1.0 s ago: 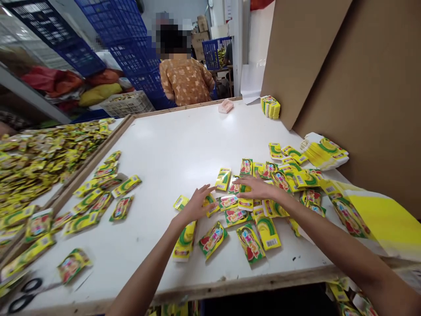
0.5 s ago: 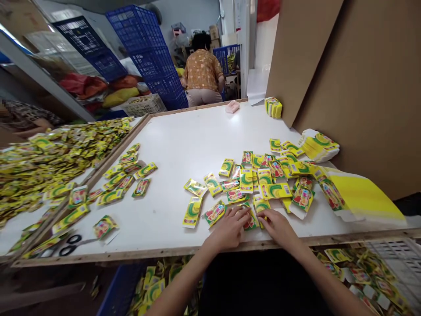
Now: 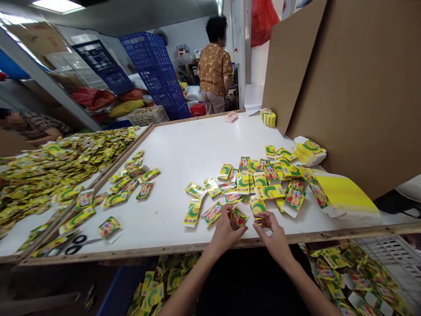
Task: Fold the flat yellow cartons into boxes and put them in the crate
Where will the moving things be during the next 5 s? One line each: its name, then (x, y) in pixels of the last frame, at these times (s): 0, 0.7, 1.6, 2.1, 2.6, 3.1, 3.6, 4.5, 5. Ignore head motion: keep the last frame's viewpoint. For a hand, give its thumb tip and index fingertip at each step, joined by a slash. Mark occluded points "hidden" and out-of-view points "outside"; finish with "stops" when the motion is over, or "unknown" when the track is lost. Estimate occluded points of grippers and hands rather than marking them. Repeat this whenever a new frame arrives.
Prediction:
small yellow carton: (239, 217) (240, 225) (240, 227) (203, 245) hidden hidden hidden hidden hidden
small yellow carton: (212, 213) (212, 213) (212, 213) (212, 213) (224, 215) (238, 226) stops
left hand: (243, 227)/(234, 209) (239, 223)/(236, 211) (238, 214)/(238, 214) (199, 230)/(203, 230) (223, 228)/(216, 221) (236, 222)/(235, 214) (234, 217)/(235, 214) (235, 214)/(238, 214) (239, 216)/(241, 214)
right hand: (256, 223)/(258, 216) (244, 214)/(242, 214) (243, 212)/(241, 213) (232, 211)/(226, 205) (221, 221)/(225, 209) (242, 216)/(238, 215) (240, 215)/(238, 214) (239, 214)/(237, 214) (242, 216)/(239, 216)

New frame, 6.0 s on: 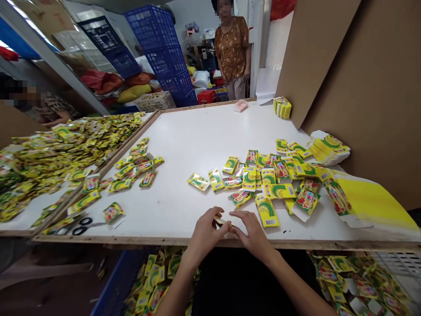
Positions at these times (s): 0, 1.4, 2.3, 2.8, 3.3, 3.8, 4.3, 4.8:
small yellow carton: (218, 224) (241, 225) (241, 227) hidden hidden hidden hidden hidden
small yellow carton: (240, 197) (240, 197) (240, 197) (240, 197) (231, 205) (240, 227) stops
left hand: (227, 223)/(223, 215) (240, 212)/(239, 210) (239, 217)/(240, 212) (175, 245)/(175, 237) (230, 219)/(223, 206) (238, 217)/(236, 214) (237, 211)/(237, 210) (237, 211)/(237, 209)
right hand: (235, 228)/(231, 214) (244, 210)/(242, 210) (245, 214)/(242, 212) (255, 202)/(247, 198) (230, 208)/(233, 195) (240, 212)/(238, 217) (240, 202)/(241, 212) (242, 210)/(240, 210)

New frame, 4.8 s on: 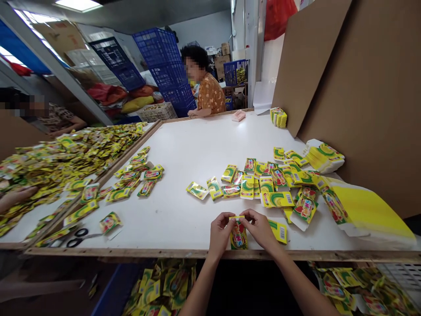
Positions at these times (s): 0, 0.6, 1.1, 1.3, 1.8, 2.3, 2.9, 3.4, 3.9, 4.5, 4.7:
small yellow carton: (238, 233) (238, 235) (214, 237) (176, 258) hidden hidden hidden hidden hidden hidden hidden
small yellow carton: (276, 231) (276, 231) (267, 228) (266, 227) (243, 238) (240, 231) stops
left hand: (236, 219)/(235, 217) (235, 223)/(235, 223) (213, 230)/(209, 223) (177, 245)/(173, 239) (232, 239)/(228, 222) (244, 235)/(239, 220) (240, 229)/(232, 215) (241, 228)/(236, 222) (238, 223)/(240, 221) (238, 222)/(240, 220) (238, 225)/(239, 222)
right hand: (240, 218)/(239, 218) (242, 222)/(238, 223) (258, 226)/(255, 221) (266, 231)/(267, 219) (241, 240)/(238, 226) (241, 221)/(241, 216) (247, 226)/(245, 217) (245, 218)/(241, 222) stops

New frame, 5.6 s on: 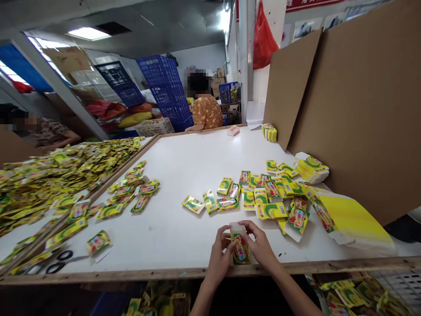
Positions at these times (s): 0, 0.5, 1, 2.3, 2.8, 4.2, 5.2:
left hand: (235, 242)/(231, 227) (239, 237)/(238, 234) (239, 235)/(240, 233) (243, 238)/(243, 232) (243, 235)/(244, 229) (245, 239)/(244, 231) (197, 207)/(197, 201)
right hand: (241, 232)/(239, 225) (244, 231)/(241, 230) (241, 232)/(239, 233) (244, 236)/(241, 232) (245, 234)/(241, 231) (246, 234)/(243, 232) (245, 236)/(243, 237)

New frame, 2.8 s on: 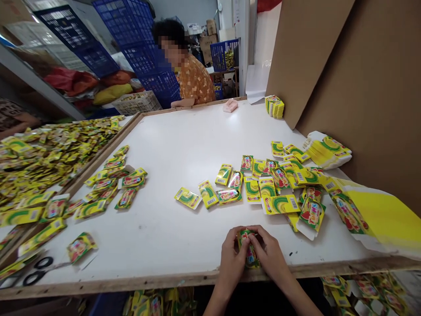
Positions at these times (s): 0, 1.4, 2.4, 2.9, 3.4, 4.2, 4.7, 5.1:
small yellow carton: (187, 198) (187, 198) (184, 197) (245, 255) (247, 255) (248, 259) (221, 261) (137, 310)
left hand: (249, 238)/(249, 229) (252, 243)/(249, 233) (191, 204)/(190, 197) (233, 238)/(229, 229) (246, 247)/(246, 240) (244, 239)/(244, 236) (213, 252)/(212, 242) (130, 291)/(123, 287)
right hand: (251, 236)/(246, 232) (253, 238)/(249, 233) (251, 240)/(248, 238) (252, 246)/(249, 237) (253, 239)/(248, 238) (251, 238)/(248, 236) (266, 231)/(262, 218) (278, 211)/(267, 198)

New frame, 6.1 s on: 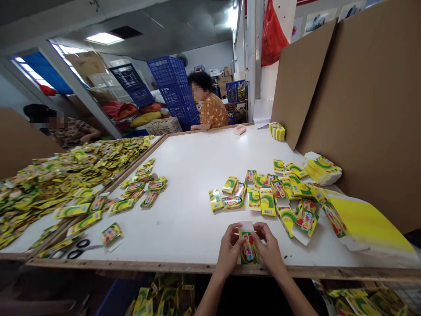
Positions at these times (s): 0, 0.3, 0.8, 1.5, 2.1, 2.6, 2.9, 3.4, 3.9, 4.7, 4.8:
small yellow carton: (247, 246) (248, 247) (250, 249) (252, 247) (209, 251) hidden hidden hidden hidden hidden hidden
small yellow carton: (267, 201) (267, 201) (267, 201) (267, 201) (267, 201) (268, 202) (250, 233) (248, 244) (248, 246) (248, 243) (248, 243)
left hand: (246, 237)/(243, 227) (246, 235)/(247, 235) (247, 235)/(247, 232) (248, 232)/(248, 232) (208, 247)/(204, 239) (209, 249)/(205, 240) (244, 236)/(237, 222) (249, 241)/(244, 229) (246, 237)/(245, 229) (246, 230)/(245, 229) (245, 231)/(245, 230)
right hand: (253, 232)/(253, 226) (251, 233)/(248, 234) (252, 234)/(249, 233) (254, 232)/(251, 233) (263, 229)/(259, 227) (265, 211)/(268, 202) (261, 232)/(255, 226) (255, 234)/(253, 226) (250, 232)/(247, 229) (249, 227)/(249, 230) (250, 228)/(249, 231)

